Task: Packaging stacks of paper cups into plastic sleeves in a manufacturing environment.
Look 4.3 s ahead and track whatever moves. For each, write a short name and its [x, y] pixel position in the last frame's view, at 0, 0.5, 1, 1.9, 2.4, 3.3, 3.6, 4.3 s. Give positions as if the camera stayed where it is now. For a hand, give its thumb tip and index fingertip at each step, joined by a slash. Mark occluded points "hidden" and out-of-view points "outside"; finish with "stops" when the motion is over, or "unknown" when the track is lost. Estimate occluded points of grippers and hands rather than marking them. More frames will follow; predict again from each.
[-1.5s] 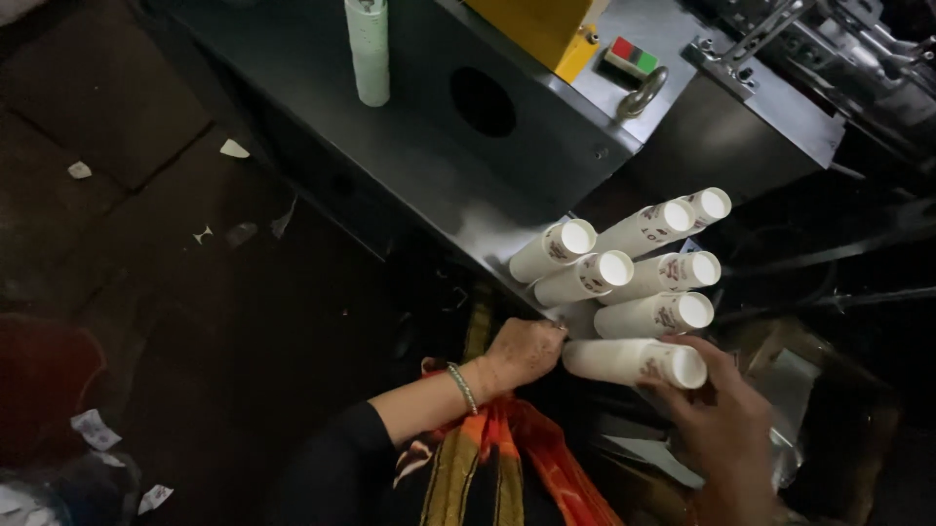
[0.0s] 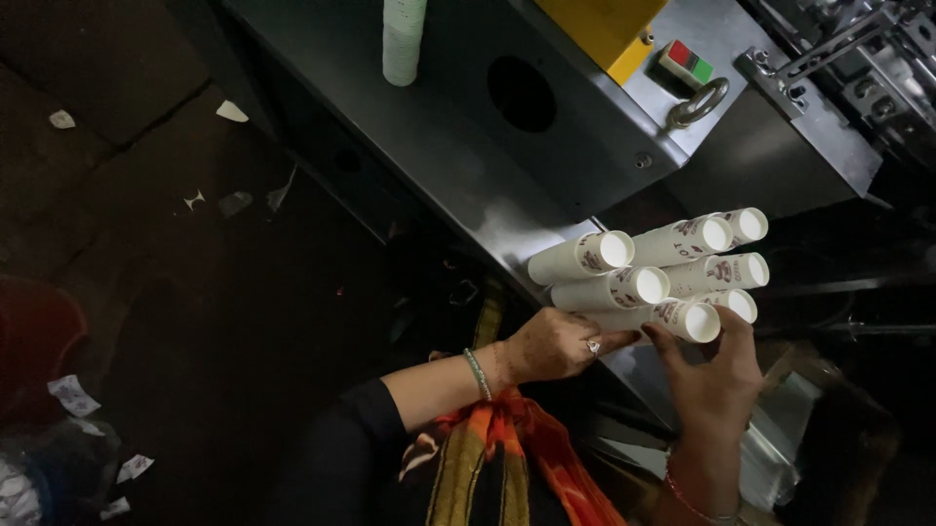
tall stack of paper cups: [722, 308] [722, 308] [722, 308] [722, 308] [722, 308] [722, 308] [722, 308] [619, 436]
short stack of paper cups: hidden [804, 347] [711, 357] stops
clear plastic sleeve: hidden hidden hidden [616, 411] [651, 431] [645, 413] [765, 433] [604, 438]
left hand: [611, 343]/[640, 332] [616, 344]/[638, 327] [594, 337]/[587, 339] [632, 385]/[661, 380] [633, 360]/[633, 360] [646, 441]/[648, 432] [702, 385]/[713, 383] [645, 358]/[648, 354]
right hand: [650, 326]/[712, 308] [750, 346]/[829, 352] [738, 364]/[767, 356] [640, 432]/[650, 399] [668, 431]/[665, 417] [637, 383]/[637, 388] [782, 376]/[771, 380] [690, 387]/[691, 382]

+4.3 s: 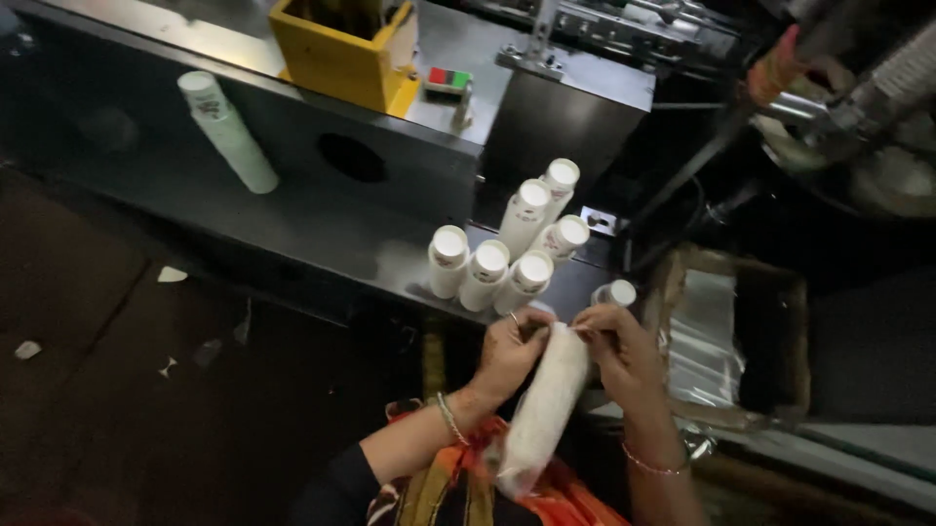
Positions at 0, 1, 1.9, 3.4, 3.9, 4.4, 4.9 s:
tall stack of paper cups: [546, 405] outside hidden hidden hidden hidden hidden
tall stack of paper cups: [559, 241] [559, 241] [559, 241] [547, 303] stops
clear plastic sleeve: [541, 413] outside hidden hidden hidden hidden hidden
clear plastic sleeve: hidden hidden [722, 319] [539, 395] [513, 400] [555, 395] [563, 398]
left hand: [550, 328]/[554, 324] [584, 370]/[583, 365] [614, 335]/[609, 337] [528, 366]/[528, 359] [519, 337]/[525, 333] [543, 362]/[558, 346] [565, 406]/[556, 398]
right hand: [589, 336]/[585, 331] [764, 476]/[774, 482] [756, 326]/[747, 320] [566, 318]/[582, 293] [605, 346]/[611, 334] [583, 389]/[580, 382] [567, 368]/[566, 368]

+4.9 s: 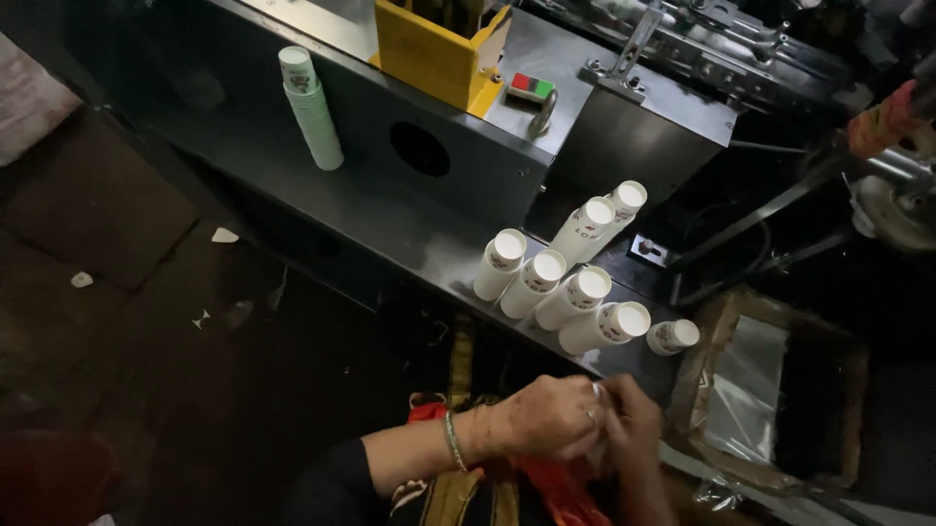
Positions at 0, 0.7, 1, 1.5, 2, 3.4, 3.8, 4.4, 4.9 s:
tall stack of paper cups: [604, 327] [609, 367] [622, 347] [617, 343] [617, 343] [593, 424] [607, 435] outside hidden
clear plastic sleeve: [597, 424] [616, 404] [609, 392] [599, 407] [569, 441] [586, 441] [602, 435] outside hidden
left hand: [602, 432]/[593, 423] [579, 348]/[584, 343] [579, 342]/[578, 339] [578, 358]/[587, 365] [579, 376]/[587, 402] [574, 361]/[578, 355] [624, 369]/[633, 358] [623, 395]/[628, 392] [603, 382]/[605, 382]
right hand: [601, 394]/[600, 393] [620, 334]/[620, 336] [626, 330]/[615, 334] [685, 354]/[673, 346] [600, 469]/[595, 435] [619, 352]/[620, 350] [646, 395]/[648, 394] outside [739, 370]/[748, 364]

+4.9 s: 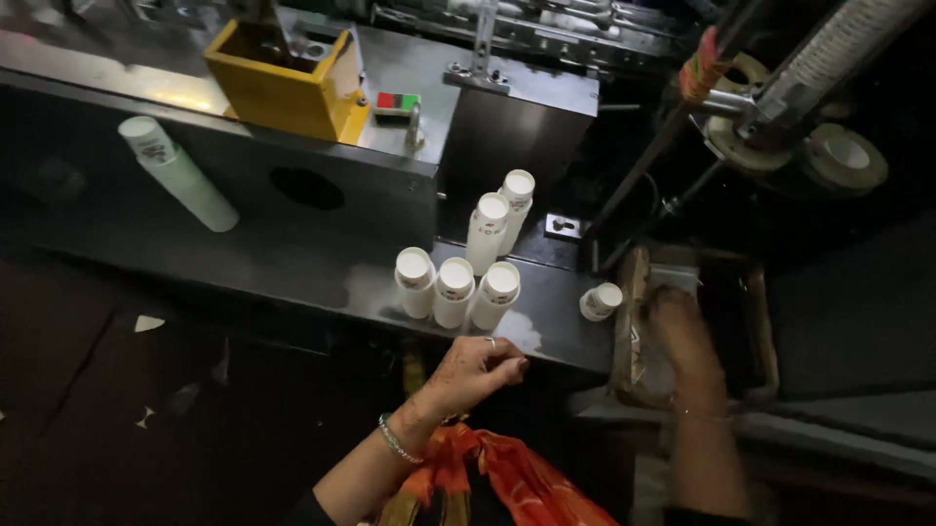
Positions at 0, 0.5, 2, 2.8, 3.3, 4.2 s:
tall stack of paper cups: [494, 295] [494, 295] [494, 295] [507, 399] [496, 429] hidden
clear plastic sleeve: hidden [633, 366] [533, 335] [505, 403] [497, 421] hidden
left hand: [520, 364]/[524, 362] [539, 354]/[538, 347] [470, 327]/[476, 319] [493, 313]/[496, 305] [531, 405]/[541, 374] [516, 362]/[521, 362]
right hand: [654, 311]/[660, 303] [648, 351]/[646, 350] [542, 283]/[539, 285] [521, 321]/[519, 319] [551, 379]/[550, 368] [651, 316]/[655, 304]

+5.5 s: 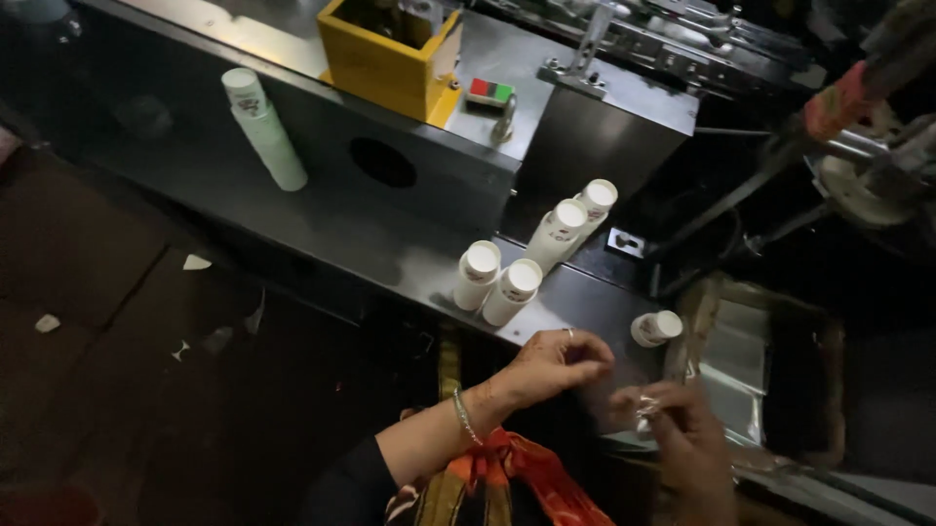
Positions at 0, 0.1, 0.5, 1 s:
tall stack of paper cups: [554, 235] [554, 235] [551, 232] [540, 310]
clear plastic sleeve: [626, 408] [577, 405] [541, 416] [552, 413]
left hand: [600, 371]/[606, 358] [581, 353]/[586, 351] [551, 381]/[543, 380] [540, 392]/[554, 384]
right hand: [648, 409]/[642, 407] [622, 408]/[607, 405] [572, 233]/[584, 210] [557, 321]/[573, 295]

